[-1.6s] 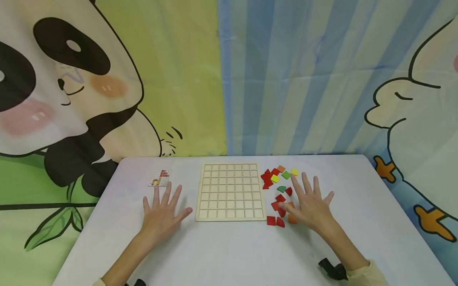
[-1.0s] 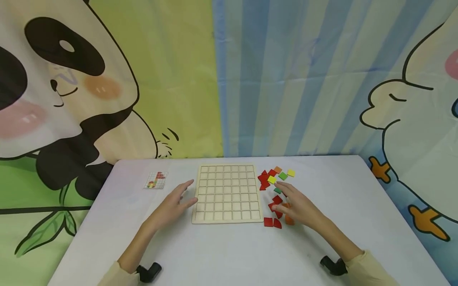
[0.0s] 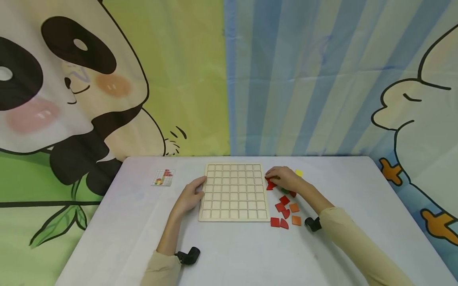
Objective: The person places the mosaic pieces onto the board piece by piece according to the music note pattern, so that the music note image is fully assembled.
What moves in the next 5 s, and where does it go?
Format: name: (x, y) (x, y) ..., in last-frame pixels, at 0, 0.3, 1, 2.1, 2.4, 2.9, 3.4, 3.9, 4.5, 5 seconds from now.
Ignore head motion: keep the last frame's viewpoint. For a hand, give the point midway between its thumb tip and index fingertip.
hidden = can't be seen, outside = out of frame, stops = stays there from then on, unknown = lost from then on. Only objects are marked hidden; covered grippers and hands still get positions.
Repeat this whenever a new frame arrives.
red square tile: (268, 180) (269, 179) (267, 174) (246, 167) (239, 167) (235, 168) stops
right hand: (266, 180) (266, 180) (265, 176) (244, 170) (237, 169) (231, 169) (231, 169) (233, 172) (263, 211) (286, 216)

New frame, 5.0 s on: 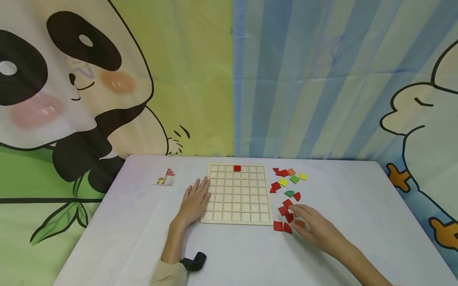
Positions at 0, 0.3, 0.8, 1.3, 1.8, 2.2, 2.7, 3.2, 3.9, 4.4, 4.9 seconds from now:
red square tile: (283, 211) (283, 211) (283, 211) (280, 206) (279, 206) (269, 195) (237, 176) stops
red square tile: (288, 203) (288, 203) (288, 203) (284, 197) stops
right hand: (289, 220) (291, 217) (285, 220) (282, 216) (281, 214) (268, 201) (234, 178) (238, 180) (238, 179) (240, 179) (280, 198)

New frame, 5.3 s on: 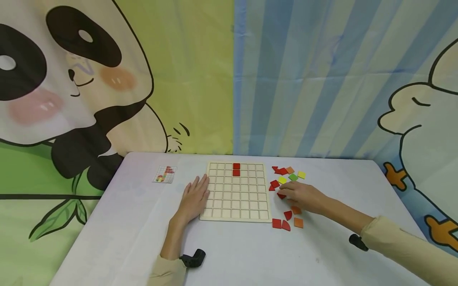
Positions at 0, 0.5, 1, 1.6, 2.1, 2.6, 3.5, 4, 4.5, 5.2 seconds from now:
red square tile: (281, 195) (282, 195) (266, 186) (245, 175) stops
right hand: (282, 200) (283, 201) (263, 190) (244, 179) (242, 177) (241, 174) (261, 178) (282, 208) (277, 228) (275, 229)

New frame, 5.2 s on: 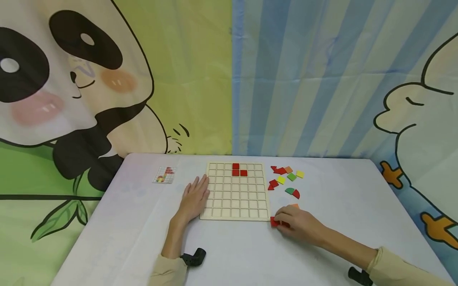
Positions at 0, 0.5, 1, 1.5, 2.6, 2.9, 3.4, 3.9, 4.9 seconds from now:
red square tile: (275, 222) (259, 215) (239, 185) (235, 179) stops
right hand: (274, 228) (258, 220) (238, 188) (237, 185) (234, 183) (235, 184) (235, 182) (237, 187) (275, 184)

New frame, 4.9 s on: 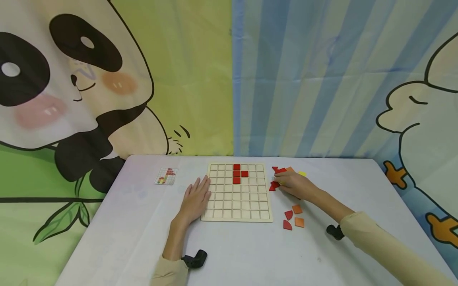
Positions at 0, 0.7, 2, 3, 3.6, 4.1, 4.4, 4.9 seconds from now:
red square tile: (276, 184) (269, 179) (244, 180) stops
red square tile: (282, 170) (282, 170) (282, 170) (282, 170) (283, 171) (284, 168) (268, 175) (253, 182)
right hand: (276, 185) (268, 183) (243, 184) (283, 165) (281, 172) (279, 172) (263, 178) (250, 185)

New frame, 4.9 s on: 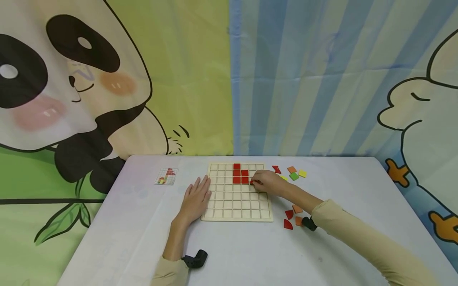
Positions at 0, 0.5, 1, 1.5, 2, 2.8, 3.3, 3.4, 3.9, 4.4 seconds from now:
right hand: (251, 185) (250, 182) (250, 179) (252, 183) (283, 201) (287, 221) (276, 203) (273, 196) (269, 190) (269, 191)

